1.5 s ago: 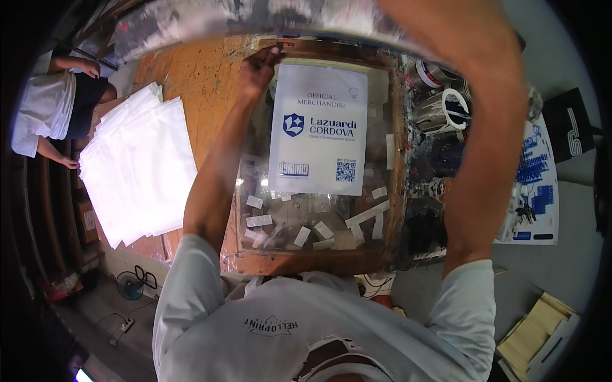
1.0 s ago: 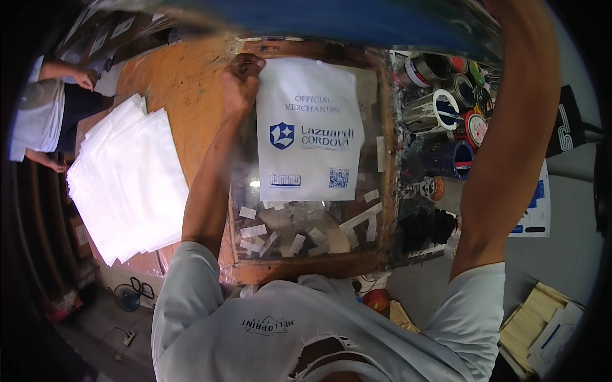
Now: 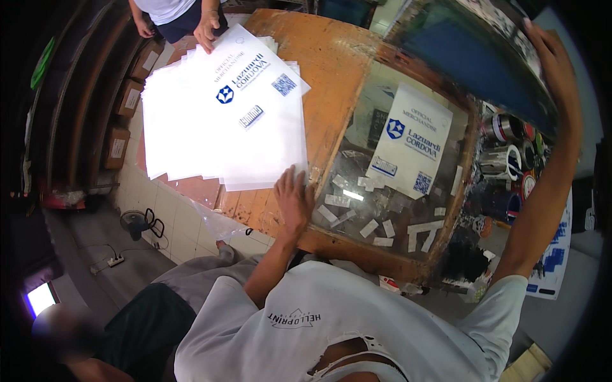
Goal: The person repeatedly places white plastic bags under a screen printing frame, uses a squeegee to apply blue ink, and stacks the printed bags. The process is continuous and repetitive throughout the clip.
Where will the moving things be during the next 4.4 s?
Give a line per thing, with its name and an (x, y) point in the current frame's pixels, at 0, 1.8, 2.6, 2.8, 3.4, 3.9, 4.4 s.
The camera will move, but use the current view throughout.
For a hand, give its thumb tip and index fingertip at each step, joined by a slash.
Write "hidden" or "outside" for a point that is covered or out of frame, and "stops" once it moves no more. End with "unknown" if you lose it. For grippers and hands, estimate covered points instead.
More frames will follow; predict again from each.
screen printing frame with blue mesh: (473, 57) (477, 69) (456, 144) (422, 144) (410, 138) stops
wooden squeegee: hidden hidden (441, 179) (405, 185) (405, 166) (426, 86) (431, 81)
white plastic bag: (266, 148) (427, 146) hidden hidden hidden hidden hidden
left hand: (309, 186)/(301, 174) (398, 192)/(405, 169) (381, 200)/(383, 177) (363, 192)/(365, 197) (359, 196)/(356, 197) (358, 202)/(356, 205) (358, 208)/(353, 209)
right hand: (528, 27)/(529, 33) (517, 20)/(512, 27) (427, 160)/(441, 150) (396, 184)/(404, 163) (400, 168)/(400, 147) (421, 89)/(421, 68) (429, 83)/(426, 68)

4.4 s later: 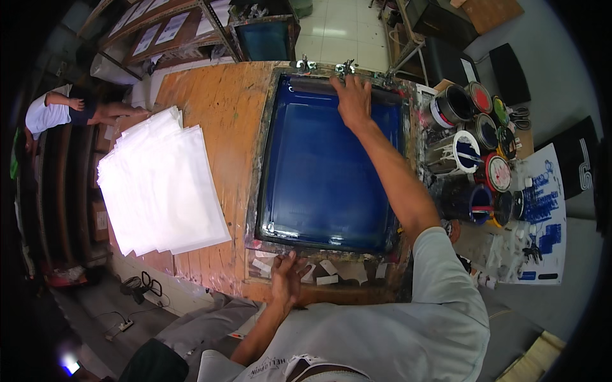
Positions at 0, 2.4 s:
left hand: (291, 254)/(289, 255) (131, 153)/(131, 154)

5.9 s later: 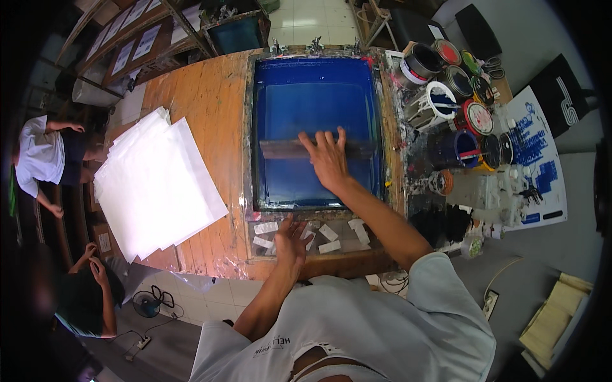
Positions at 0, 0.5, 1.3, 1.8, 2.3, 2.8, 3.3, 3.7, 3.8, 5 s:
screen printing frame with blue mesh: (317, 134) (316, 135) (314, 133) (318, 118) (294, 13) (292, 7) (312, 25) (306, 24) (297, 28) (293, 42)
wooden squeegee: (318, 149) (314, 74) (322, 104) (323, 167) hidden hidden hidden hidden hidden hidden
white plastic bag: hidden hidden hidden hidden (317, 141) (285, 123) (148, 176) (106, 202) (106, 202) hidden
white plastic bag: (178, 184) (178, 184) (178, 184) (178, 184) (178, 184) (178, 184) (178, 184) (179, 184) (203, 186) (316, 139)
left hand: (288, 215)/(294, 215) (287, 223)/(290, 225) (292, 222)/(289, 224) (267, 209)/(267, 187) (274, 87)/(270, 80) (213, 96)/(214, 95) (133, 191)/(127, 189) (227, 202)/(223, 198) (239, 196)/(229, 186) (330, 190)/(324, 165)
right hand: (317, 152)/(303, 134) (310, 78)/(299, 58) (323, 109)/(311, 94) (289, 171)/(301, 141) outside outside outside outside outside outside

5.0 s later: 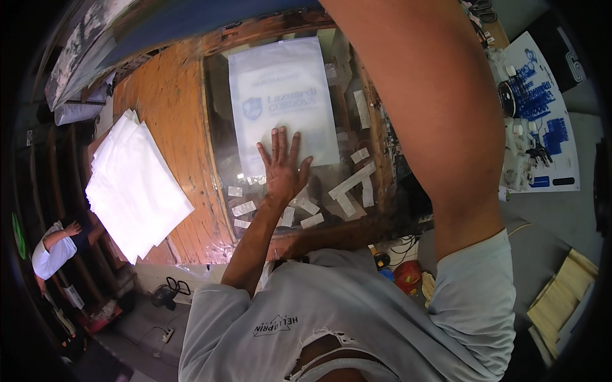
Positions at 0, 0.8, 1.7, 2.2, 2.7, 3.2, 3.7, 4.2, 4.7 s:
screen printing frame with blue mesh: (182, 21) (239, 93) (284, 99) (282, 103) (280, 102) (273, 108) (265, 62) (257, 12) outside
wooden squeegee: hidden (232, 59) (289, 135) (274, 37) (276, 27) (284, 142) hidden hidden hidden
white plastic bag: (282, 107) (275, 125) (275, 125) (275, 125) (275, 125) (275, 125) (275, 125) (293, 108) (181, 119)
left hand: (308, 158)/(297, 133) (278, 174)/(250, 143) (263, 191)/(271, 186) (263, 200)/(269, 199) (266, 205)/(265, 208) (250, 201)/(254, 195) (179, 95)/(192, 82) (234, 56)/(230, 53) (118, 148)/(119, 151)

